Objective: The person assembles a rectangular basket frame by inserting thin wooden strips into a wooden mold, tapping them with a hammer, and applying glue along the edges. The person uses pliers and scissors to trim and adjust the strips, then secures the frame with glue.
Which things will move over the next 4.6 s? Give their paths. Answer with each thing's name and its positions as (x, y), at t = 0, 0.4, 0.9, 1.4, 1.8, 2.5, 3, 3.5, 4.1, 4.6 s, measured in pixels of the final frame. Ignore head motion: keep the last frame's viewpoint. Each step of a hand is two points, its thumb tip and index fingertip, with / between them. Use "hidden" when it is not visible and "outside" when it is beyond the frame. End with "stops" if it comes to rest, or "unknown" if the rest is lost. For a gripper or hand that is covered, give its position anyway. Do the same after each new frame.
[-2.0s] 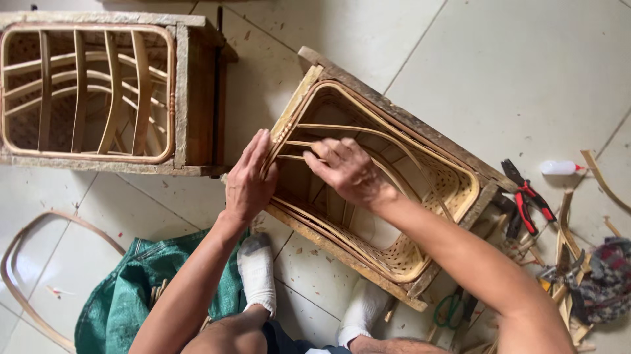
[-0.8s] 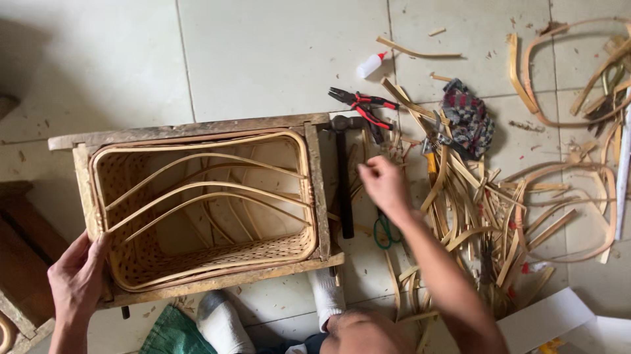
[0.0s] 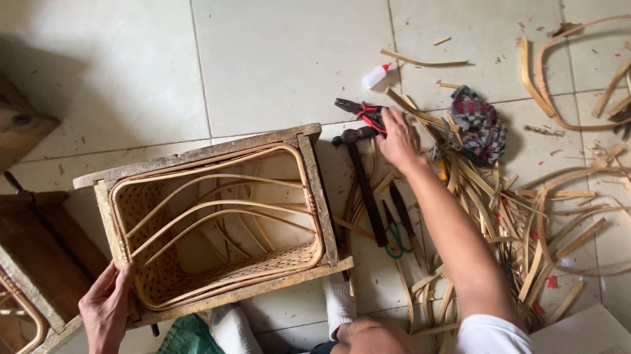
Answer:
red and black pliers: (365, 112) (373, 105) (176, 212) (140, 211) (131, 213) (134, 228) (129, 236) (152, 229) (157, 222) (363, 194)
left hand: (126, 272)/(117, 260) (142, 262)/(139, 248) (144, 231)/(144, 216) (160, 227)/(157, 211) (160, 227)/(152, 211) (159, 239)/(152, 223) (153, 239)/(149, 223) (150, 238)/(144, 220) (145, 199)/(97, 187) (169, 192)/(124, 177)
right hand: (374, 132)/(380, 100) (379, 118)/(393, 101) (242, 212)/(236, 207) (207, 200)/(220, 192) (199, 202)/(215, 194) (198, 220)/(212, 214) (193, 226)/(211, 217) (213, 222)/(230, 214) (209, 231)/(214, 223) (380, 221)/(377, 233)

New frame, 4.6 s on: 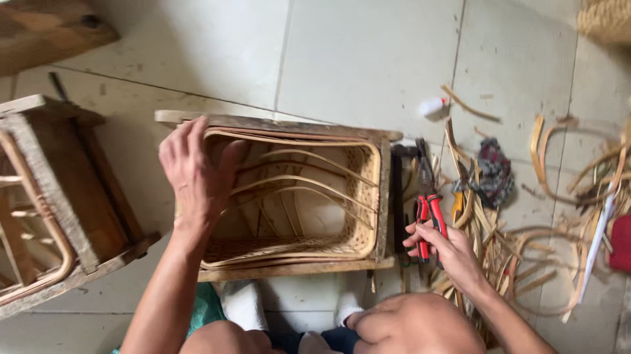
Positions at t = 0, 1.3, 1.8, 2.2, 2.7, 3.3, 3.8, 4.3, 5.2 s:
red and black pliers: (428, 199) (473, 200) (473, 200) (473, 200) (473, 200) (473, 200) (470, 199) (465, 182) (363, 172)
left hand: (240, 148)/(208, 120) (334, 159)/(333, 127) (335, 160)/(334, 121) (332, 161)/(336, 119) (337, 161)/(340, 124) (333, 160)/(336, 123) (320, 155)/(328, 117) (347, 155)/(341, 118) (354, 148)/(365, 124)
right hand: (422, 225)/(412, 235) (397, 224)/(395, 219) (406, 250)/(415, 235) (409, 201)/(414, 190) (389, 239)/(394, 214) (411, 243)/(417, 235) (415, 215)/(433, 206) (392, 238)/(372, 219) (379, 209)/(368, 205)

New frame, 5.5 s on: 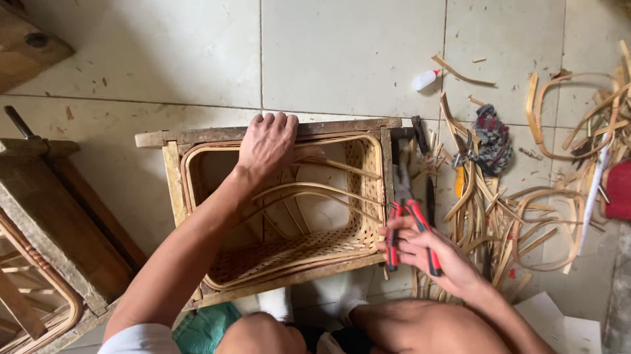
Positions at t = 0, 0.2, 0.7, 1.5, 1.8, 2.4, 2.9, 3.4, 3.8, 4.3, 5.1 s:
red and black pliers: (406, 208) (455, 226) (456, 239) (449, 229) (451, 233) (451, 233) (451, 233) (451, 233) (451, 233) (451, 233) (439, 226)
thin bent bamboo strip: (413, 184) (413, 184) (413, 184) (413, 184) (413, 184) (503, 204) (381, 199) (381, 197) (370, 196) (365, 197) (421, 242)
left hand: (293, 140)/(289, 114) (294, 145)/(280, 113) (288, 222)/(322, 199) (303, 279)/(308, 250) (296, 284)/(309, 249) (297, 283)/(304, 248) (303, 279)/(306, 252) (298, 288)/(305, 259) (299, 202)/(310, 171) (319, 148)/(295, 118) (296, 150)/(319, 142)
right hand: (411, 237)/(391, 225) (446, 253)/(425, 239) (439, 248)/(431, 242) (430, 239)/(439, 237) (423, 205)/(425, 205) (516, 157)/(520, 147) (373, 154)/(376, 134) (375, 165)/(379, 144) (356, 159)/(363, 142) (341, 161)/(340, 141) (431, 229)/(439, 222)

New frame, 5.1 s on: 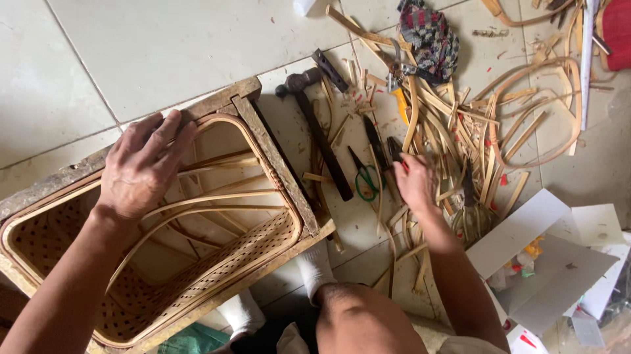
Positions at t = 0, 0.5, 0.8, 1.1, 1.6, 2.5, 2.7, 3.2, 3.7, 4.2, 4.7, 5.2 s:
red and black pliers: (398, 157) (407, 153) (360, 167) (250, 171) (233, 144) (389, 121) (403, 134) (401, 146) (391, 152) stops
green-handled scissors: (364, 175) (364, 175) (364, 175) (364, 175) (364, 175) (364, 175) (364, 175) (364, 175) (373, 161) (126, 157) (95, 153) (117, 148)
left hand: (177, 145)/(193, 127) (211, 128)/(170, 78) (226, 114)/(179, 73) (235, 110)/(189, 75) (241, 110)/(195, 76) (122, 207)/(106, 187) (133, 191)/(116, 162) (118, 199)/(95, 173) (135, 186)/(119, 170) (144, 159)/(126, 148) stops
right hand: (395, 161)/(402, 150) (408, 166)/(422, 148) (376, 171)/(361, 165) (305, 185)/(285, 175) (281, 147)/(274, 146) (401, 133)/(398, 132) (407, 147)/(417, 145) (391, 161)/(396, 156) (379, 157)/(386, 146) (203, 152)/(229, 122) (195, 144)/(225, 113) (202, 143)/(230, 112)

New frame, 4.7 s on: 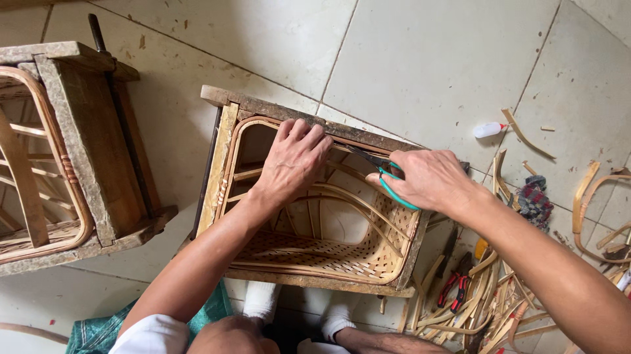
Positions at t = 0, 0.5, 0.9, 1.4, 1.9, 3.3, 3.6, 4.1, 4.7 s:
green-handled scissors: (385, 167) (386, 169) (383, 171) (498, 229) (433, 290) stops
thin bent bamboo strip: hidden hidden hidden hidden hidden (427, 227) (461, 230) (436, 250) (401, 232)
left hand: (323, 155)/(326, 143) (319, 154)/(324, 141) (311, 150)/(319, 133) (352, 158)/(343, 111) (329, 159)/(308, 117) (334, 166)/(308, 119) (323, 214)/(324, 187) (299, 283)/(312, 256) (302, 286)/(315, 260)
right hand: (373, 179)/(405, 176) (367, 177)/(401, 174) (361, 174)/(394, 170) (467, 211)/(472, 222) (418, 283)/(425, 286) (437, 192)/(440, 187) (477, 209)/(490, 206) (438, 205)/(448, 186) (395, 197)/(407, 179)

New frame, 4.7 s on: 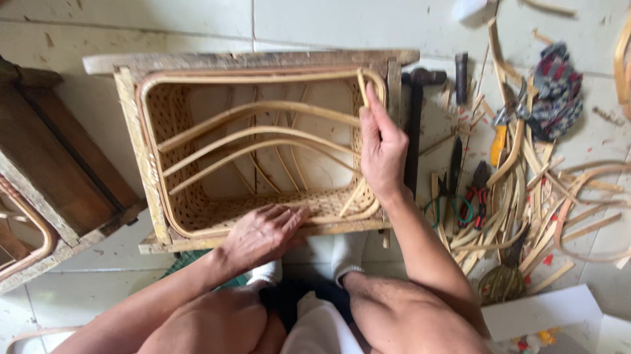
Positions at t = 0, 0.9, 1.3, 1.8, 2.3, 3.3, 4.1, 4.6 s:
pale bent bamboo strip: hidden hidden hidden hidden hidden hidden (345, 150) (361, 167)
dark ball-peen hammer: (413, 126) (413, 126) (413, 126) (413, 126) (413, 126) (407, 129) (428, 131) (428, 131)
left hand: (298, 237)/(304, 207) (323, 91)/(291, 64) (288, 97)/(283, 45) (253, 252)/(266, 215) (281, 242)/(290, 210) (268, 245)/(273, 219) (283, 238)/(290, 216) (269, 247)/(280, 219)
right hand: (364, 113)/(373, 87) (339, 122)/(343, 96) (476, 158)/(473, 162) (438, 189)/(439, 187) (433, 188)/(441, 186) (395, 187)/(391, 183) (346, 109)/(348, 81) (357, 129)/(375, 97)

